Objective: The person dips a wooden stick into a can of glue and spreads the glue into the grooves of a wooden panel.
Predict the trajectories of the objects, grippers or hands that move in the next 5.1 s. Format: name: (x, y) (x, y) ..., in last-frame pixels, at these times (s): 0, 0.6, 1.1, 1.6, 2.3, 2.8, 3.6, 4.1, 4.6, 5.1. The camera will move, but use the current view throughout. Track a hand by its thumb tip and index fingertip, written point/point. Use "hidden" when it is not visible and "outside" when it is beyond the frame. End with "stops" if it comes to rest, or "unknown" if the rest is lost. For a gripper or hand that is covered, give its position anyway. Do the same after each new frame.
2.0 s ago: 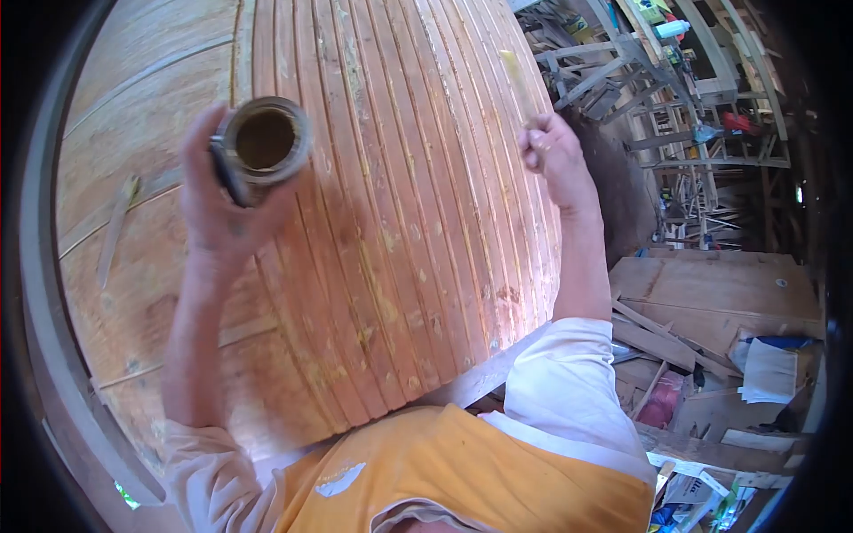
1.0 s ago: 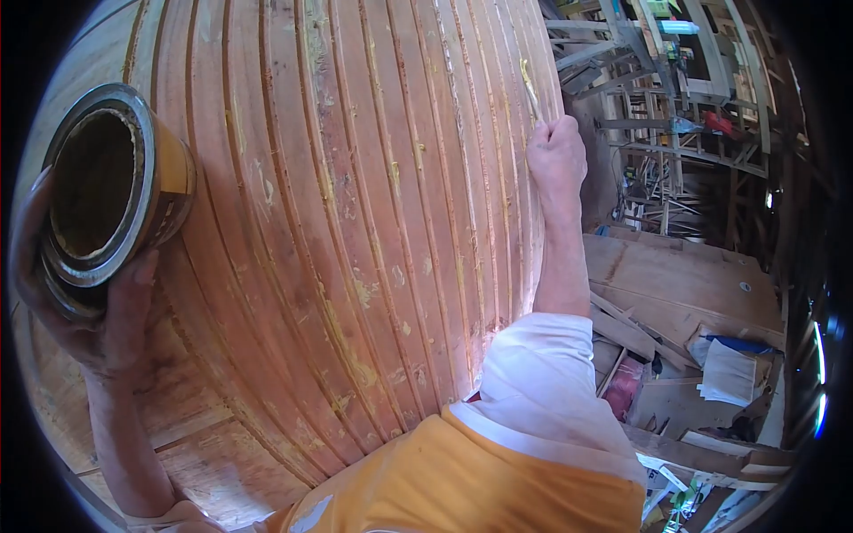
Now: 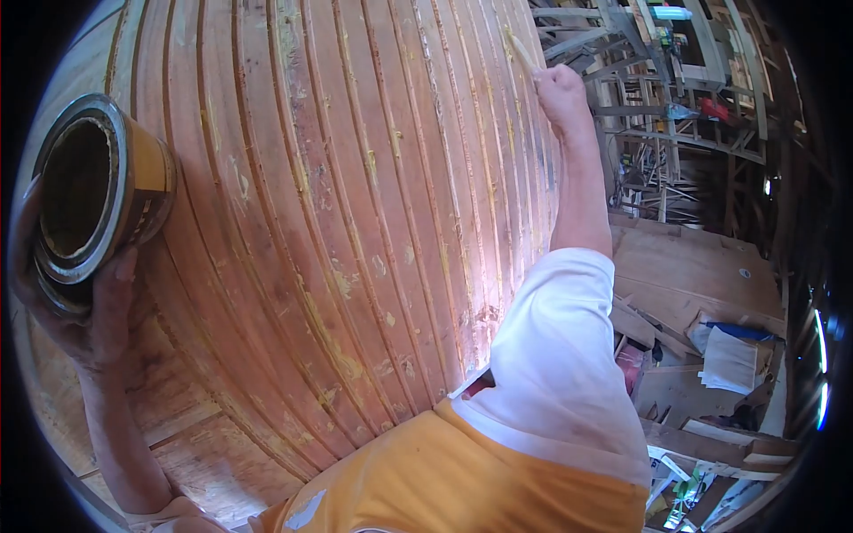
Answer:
thin wooden glue stick: (521, 53) (517, 65) (517, 67) (515, 53) (507, 31) (505, 30) (506, 31) (504, 28) (499, 12) (515, 50)
left hand: (109, 253)/(42, 191) (112, 250)/(50, 193) (111, 252)/(46, 203) (113, 254)/(45, 200) (112, 248)/(47, 179) (114, 250)/(51, 177) unknown
right hand: (535, 73)/(542, 90) (526, 85)/(531, 101) (527, 90)/(533, 105) (524, 71)/(533, 91) (522, 48)/(534, 60) (521, 49)/(532, 56) (518, 50)/(526, 64) (513, 46)/(521, 59) (511, 26)/(520, 39) (526, 70)/(534, 81)

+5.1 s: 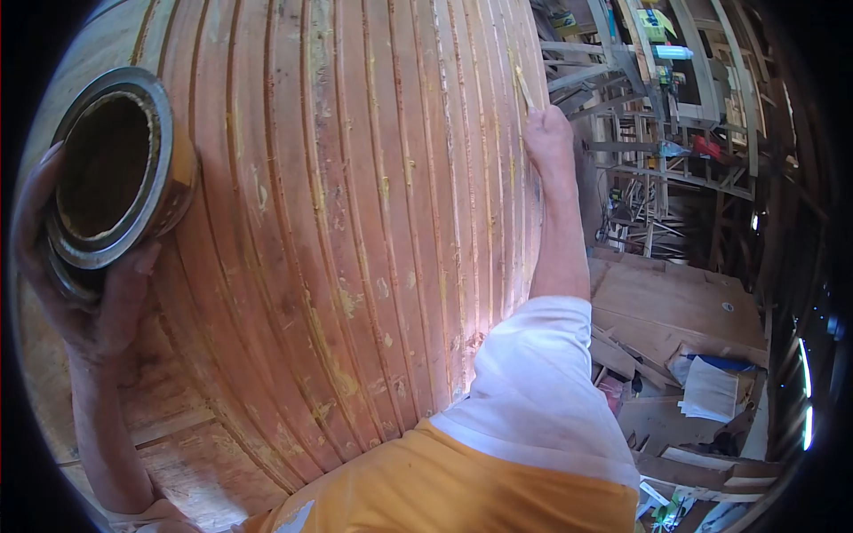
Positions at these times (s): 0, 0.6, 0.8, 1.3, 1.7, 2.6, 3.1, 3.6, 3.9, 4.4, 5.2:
thin wooden glue stick: (524, 88) (517, 79) (514, 52) (522, 84) (522, 57) (520, 84) (536, 33) (530, 39) (528, 40) (540, 41) (529, 42)
right hand: (532, 109)/(538, 119) (528, 100)/(531, 112) (522, 68)/(526, 86) (530, 104)/(530, 120) (525, 82)/(522, 94) (529, 101)/(533, 110) (538, 52)/(532, 61) (534, 58)/(538, 66) (532, 61)/(540, 69) (540, 56)/(547, 65) (534, 59)/(540, 65)

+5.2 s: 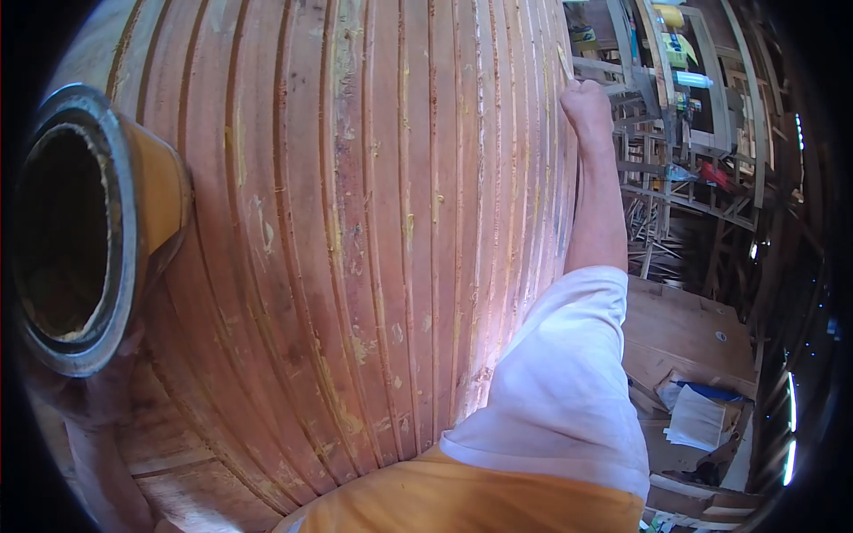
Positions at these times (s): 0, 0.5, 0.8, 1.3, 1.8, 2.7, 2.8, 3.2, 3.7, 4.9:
open yellow metal glue can: (96, 227) (95, 226) (99, 227) (94, 226) (96, 226) (85, 212) (86, 212) (87, 210) hidden (88, 204)
thin wooden glue stick: (565, 64) (569, 61) (563, 57) (565, 69) (564, 48) (546, 42) (546, 56) (547, 50) (545, 67) (540, 56)
right hand: (569, 83)/(573, 89) (571, 80)/(574, 93) (564, 82)/(566, 87) (567, 92)/(566, 89) (566, 69)/(563, 84) (549, 70)/(550, 82) (547, 76)/(550, 81) (560, 73)/(558, 76) (557, 95)/(566, 102) (549, 84)/(546, 101)

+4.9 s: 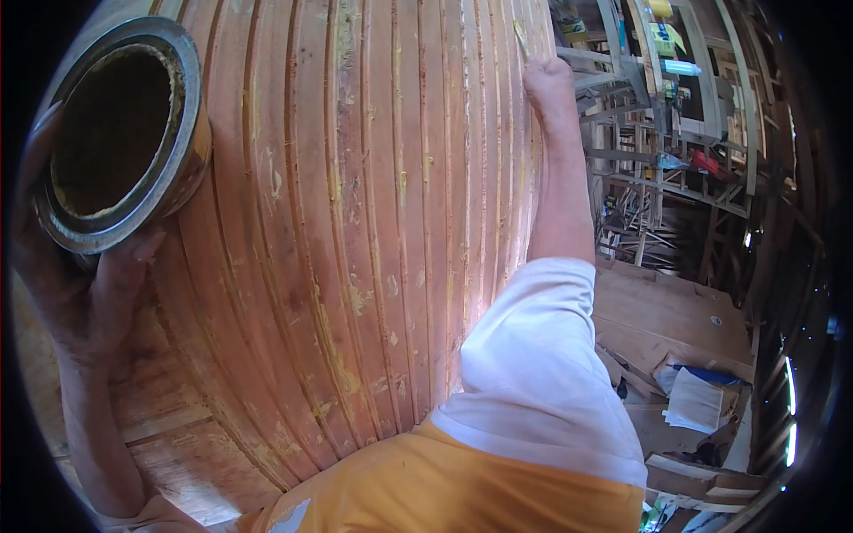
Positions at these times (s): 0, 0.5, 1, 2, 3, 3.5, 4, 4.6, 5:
thin wooden glue stick: (522, 40) (524, 55) (511, 17) (509, 16) (515, 16) (508, 13) (502, 6) (507, 31) (519, 4)
right hand: (531, 65)/(529, 81) (531, 71)/(534, 85) (524, 34)/(529, 43) (518, 34)/(523, 50) (529, 46)/(545, 47) (512, 44)/(516, 46) (501, 32)/(511, 40) (504, 54)/(514, 57) (523, 29)/(519, 38)

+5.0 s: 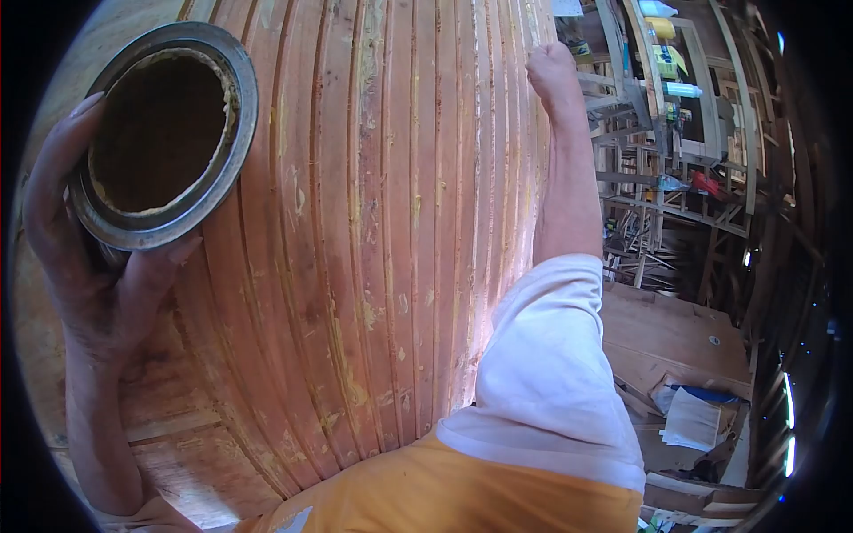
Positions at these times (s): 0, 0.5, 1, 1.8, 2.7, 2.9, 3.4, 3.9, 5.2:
thin wooden glue stick: (529, 32) (521, 42) (517, 45) (517, 38) (519, 48) (518, 39) (523, 44) (529, 45) (517, 48)
right hand: (532, 57)/(528, 66) (525, 66)/(524, 76) (524, 66)/(525, 80) (524, 54)/(522, 71) (524, 58)/(519, 75) (526, 54)/(520, 72) (533, 52)/(529, 72) (543, 61)/(547, 78) (524, 64)/(530, 79)

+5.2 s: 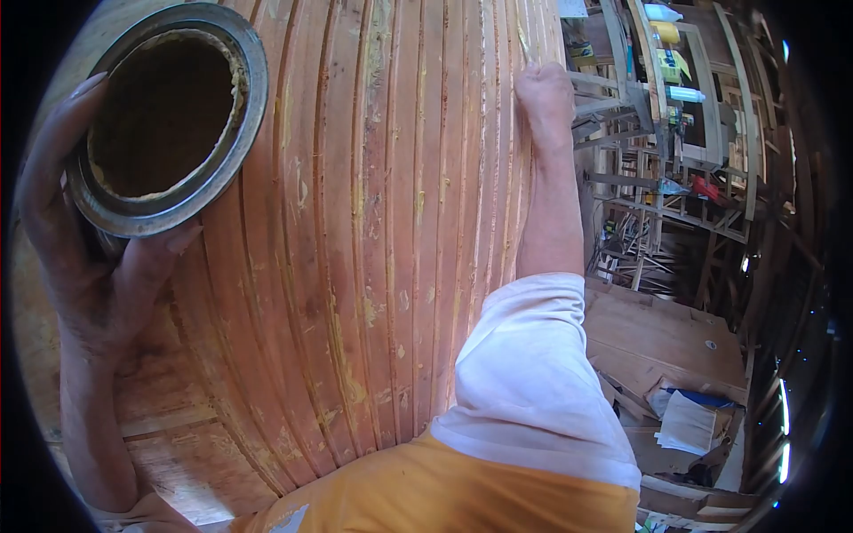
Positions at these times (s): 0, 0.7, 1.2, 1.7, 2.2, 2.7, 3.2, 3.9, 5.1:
open yellow metal glue can: (167, 120) (168, 117) (215, 197) (253, 235) (222, 215) (173, 140) (177, 136) stops
thin wooden glue stick: (524, 47) (527, 21) (419, 131) (361, 233) (423, 170) (527, 64) (516, 64) stops
left hand: (164, 218)/(89, 88) (168, 216)/(91, 84) (195, 240)/(132, 170) (240, 268)/(280, 296) (213, 254)/(167, 236) (200, 220)/(92, 111) (198, 219)/(101, 119) (190, 218)/(101, 121) (188, 218)/(103, 119)
right hand: (530, 63)/(535, 78) (537, 39)/(538, 51) (505, 172)/(536, 180) (430, 253)/(454, 220) (535, 213)/(557, 216) (530, 91)/(530, 108) (520, 89)/(525, 105) (523, 97)/(521, 104) (519, 85)/(511, 102)

